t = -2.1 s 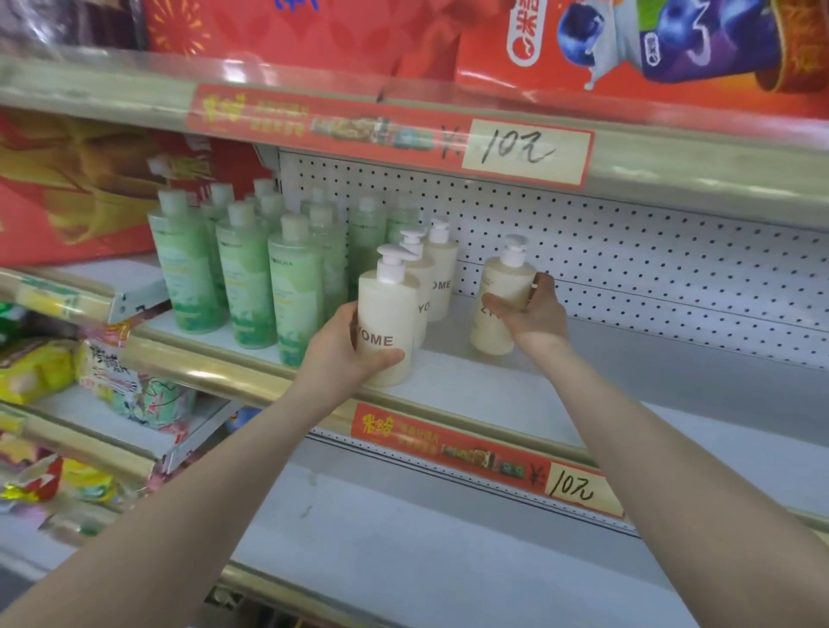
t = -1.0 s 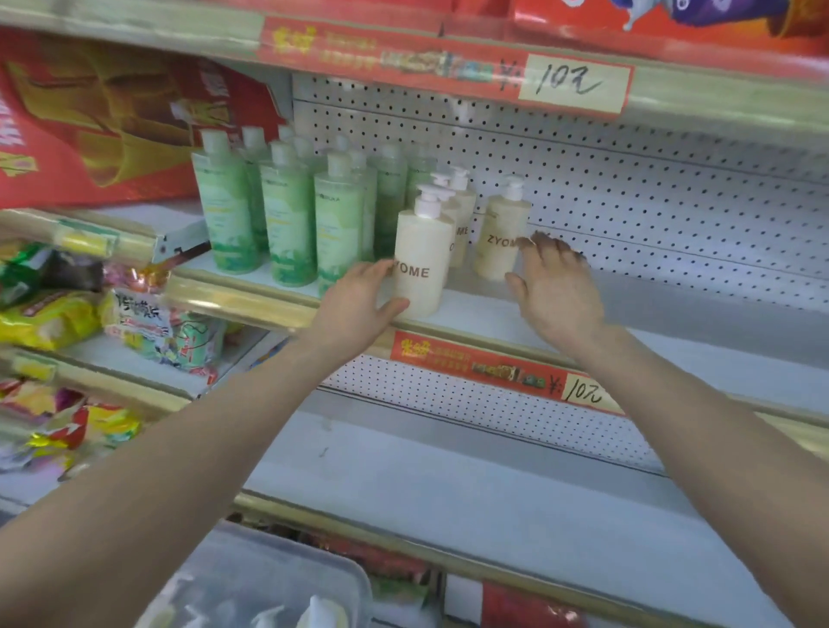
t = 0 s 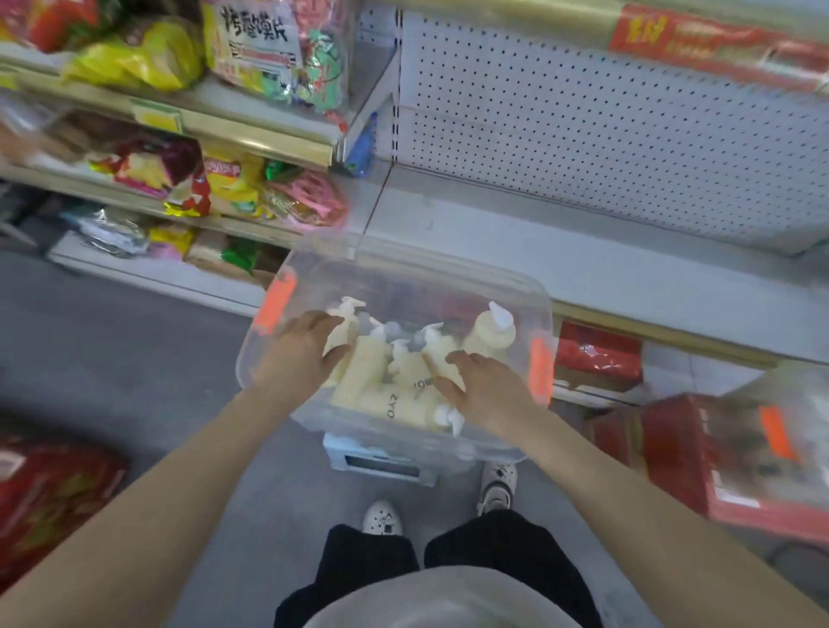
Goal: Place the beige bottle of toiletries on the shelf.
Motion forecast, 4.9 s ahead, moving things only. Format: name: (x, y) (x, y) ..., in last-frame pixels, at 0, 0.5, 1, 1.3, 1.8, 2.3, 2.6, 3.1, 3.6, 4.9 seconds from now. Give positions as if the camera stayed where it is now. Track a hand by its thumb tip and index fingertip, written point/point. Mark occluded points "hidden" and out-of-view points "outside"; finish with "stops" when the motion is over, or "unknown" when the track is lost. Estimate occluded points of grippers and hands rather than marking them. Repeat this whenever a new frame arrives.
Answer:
beige ZYOME pump bottle: (339, 339) (332, 330) (334, 330) (335, 331) (348, 332) (344, 339) (343, 342) (402, 322) (503, 292) outside
beige ZYOME pump bottle: (403, 407) (399, 385) (389, 350) (388, 375) (434, 347) (429, 355) (439, 352) (496, 314) (593, 311) outside
left hand: (343, 348)/(333, 331) (342, 352)/(337, 334) (345, 361)/(328, 338) (342, 366)/(326, 335) (358, 343)/(332, 324) (353, 351)/(324, 327) (366, 353)/(334, 331) (402, 292)/(419, 299) (506, 300)/(500, 279) outside
right hand: (437, 379)/(451, 359) (407, 393)/(422, 357) (379, 320)/(413, 301) (359, 349)/(397, 318) (414, 350)/(447, 320) (408, 366)/(447, 341) (419, 341)/(428, 336) (521, 272)/(489, 280) (619, 269)/(584, 277) outside

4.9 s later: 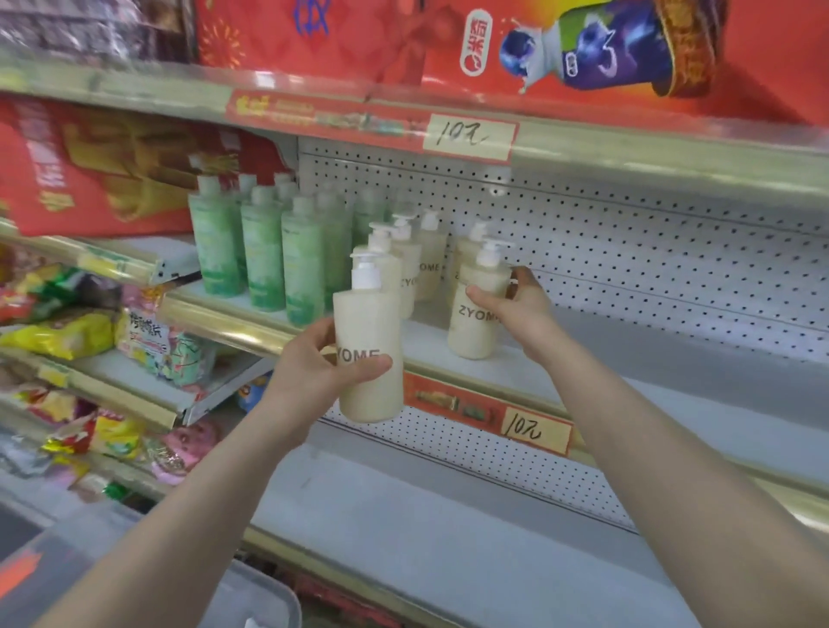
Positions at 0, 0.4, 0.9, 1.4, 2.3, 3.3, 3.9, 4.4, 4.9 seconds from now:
beige ZYOME pump bottle: (368, 352) (407, 318) (449, 300) (453, 295) (452, 288) stops
beige ZYOME pump bottle: (478, 308) (464, 286) (475, 275) (478, 275) hidden hidden hidden hidden hidden
left hand: (393, 364)/(365, 320) (428, 332)/(396, 286) (468, 313)/(436, 277) (463, 311)/(437, 277) (365, 361)/(376, 312) outside outside outside outside
right hand: (467, 288)/(496, 277) (455, 269)/(482, 261) (461, 270)/(481, 254) (468, 274)/(475, 243) (444, 362)/(459, 320) outside outside outside outside

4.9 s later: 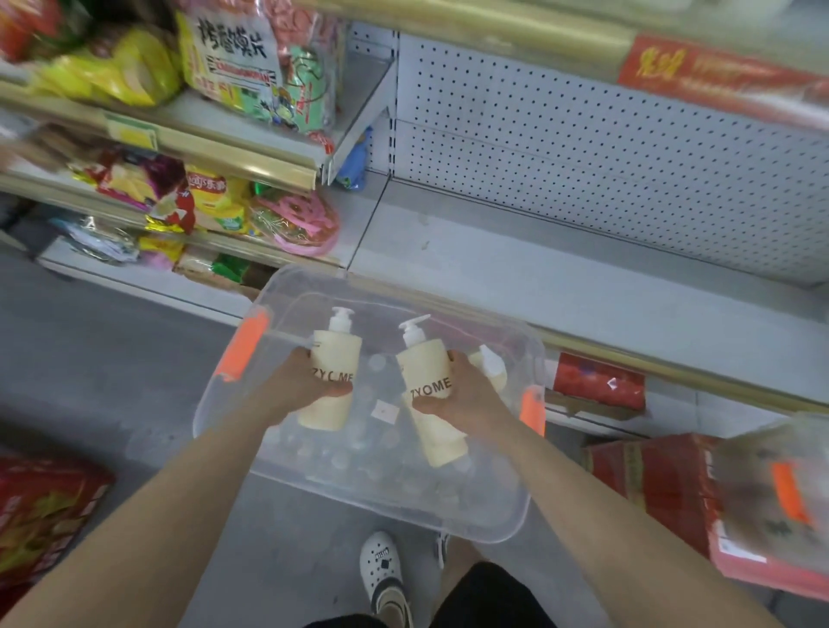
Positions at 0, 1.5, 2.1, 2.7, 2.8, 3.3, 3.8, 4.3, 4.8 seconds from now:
beige ZYOME pump bottle: (329, 378) (809, 69) outside outside outside outside outside outside outside
beige ZYOME pump bottle: (431, 395) outside outside outside outside outside outside outside hidden
left hand: (351, 387)/(331, 370) outside outside outside outside outside outside outside (717, 138)/(720, 66)
right hand: (412, 401)/(437, 364) outside outside outside outside outside outside outside outside

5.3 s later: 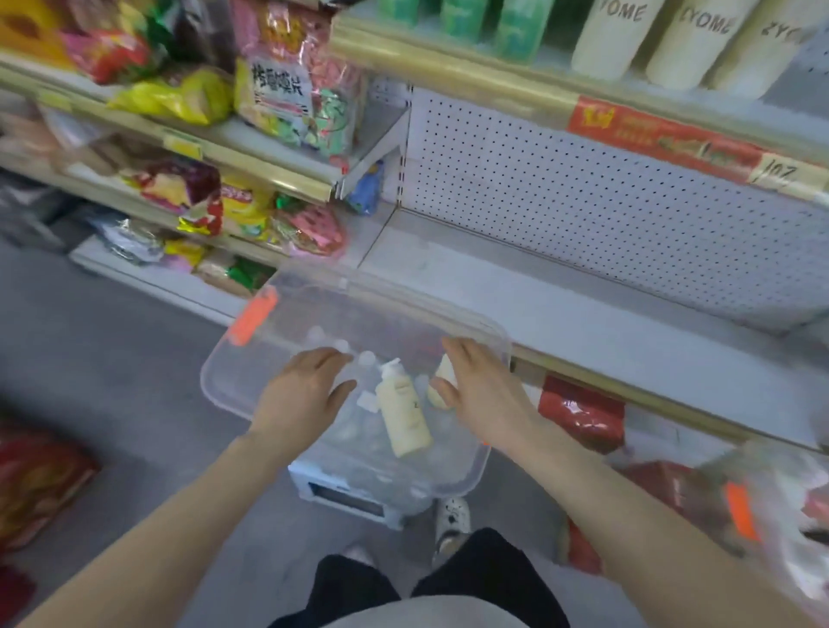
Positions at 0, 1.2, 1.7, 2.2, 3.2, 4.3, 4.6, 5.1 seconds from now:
beige ZYOME pump bottle: (403, 413) (381, 392) (497, 312) (517, 309) (628, 282) outside outside outside
beige ZYOME pump bottle: (444, 381) (444, 381) (444, 381) (453, 370) (473, 255) (729, 80) (748, 52) (764, 13)
left hand: (350, 383)/(343, 367) (333, 392)/(332, 395) (434, 400)/(420, 362) (463, 392)/(447, 359) (508, 234)/(488, 219) (761, 43)/(735, 30) (792, 17)/(746, 5) outside
right hand: (436, 379)/(442, 338) (375, 382)/(378, 381) (491, 298)/(505, 288) (517, 291)/(519, 288) (636, 235)/(606, 244) outside (828, 5)/outside outside

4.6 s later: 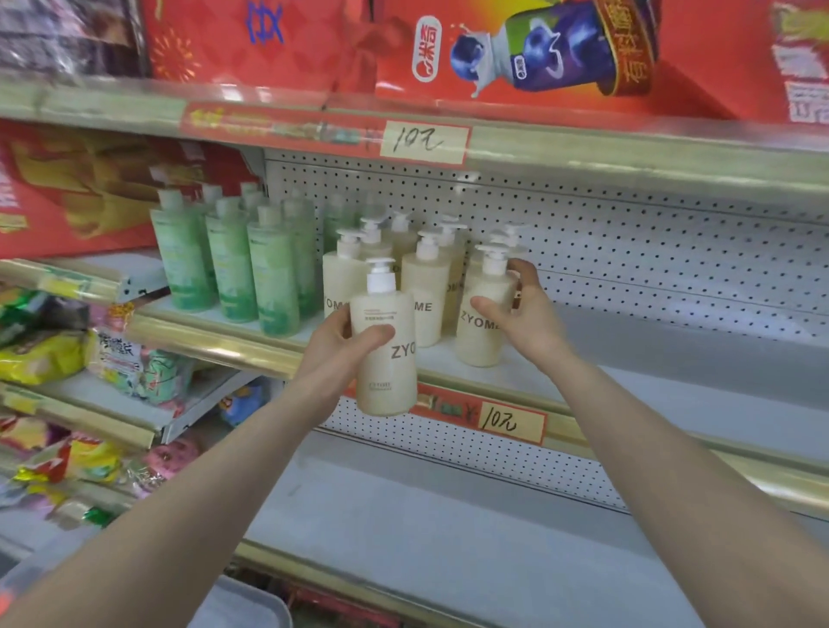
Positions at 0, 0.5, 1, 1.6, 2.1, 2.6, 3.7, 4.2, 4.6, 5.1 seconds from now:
beige ZYOME pump bottle: (483, 316) (484, 300) (484, 298) (481, 305) (485, 304) (486, 307) (504, 289) (504, 289) hidden hidden
beige ZYOME pump bottle: (385, 350) (407, 315) (414, 312) (415, 313) (419, 315) (418, 315) (474, 325) (475, 322) (475, 322) hidden
left hand: (393, 331)/(385, 314) (411, 303)/(402, 280) (428, 312)/(410, 284) (433, 323)/(405, 289) (434, 330)/(404, 294) (430, 332)/(405, 301) (482, 346)/(456, 313) (475, 381)/(464, 315) (586, 560)/(593, 468) outside
right hand: (474, 298)/(504, 262) (484, 284)/(507, 254) (479, 288)/(506, 255) (476, 298)/(499, 260) (478, 299)/(497, 261) (478, 300)/(500, 262) (551, 312)/(555, 280) (585, 390)/(590, 342) outside/(780, 575) outside

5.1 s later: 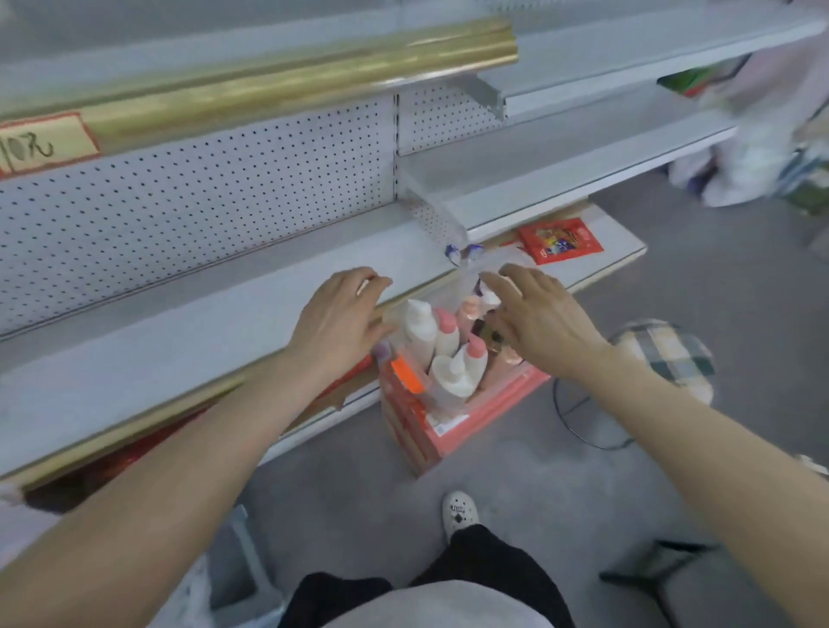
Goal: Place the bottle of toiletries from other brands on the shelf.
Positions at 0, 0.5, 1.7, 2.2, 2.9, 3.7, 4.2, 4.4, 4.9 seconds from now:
white and gold Olay bottle: (449, 382) (449, 382) (482, 320) (497, 305) (517, 286) (516, 277) (476, 253) (426, 241) (178, 23)
white and gold Olay bottle: (417, 334) (417, 334) (417, 334) (417, 334) (417, 329) (409, 303) (358, 284) (303, 288) (99, 253)
left hand: (390, 327)/(383, 284) (435, 386)/(430, 360) (420, 381)/(416, 347) (492, 361)/(471, 326) (447, 329)/(409, 317) (412, 281)/(376, 272) (352, 231)/(318, 226) (288, 230)/(253, 211) (2, 136)/outside
right hand: (490, 313)/(491, 278) (504, 375)/(493, 347) (496, 318)/(500, 298) (518, 268)/(515, 259) (514, 266)/(523, 246) (516, 249)/(526, 229) (473, 205)/(472, 186) (417, 184)/(419, 161) outside

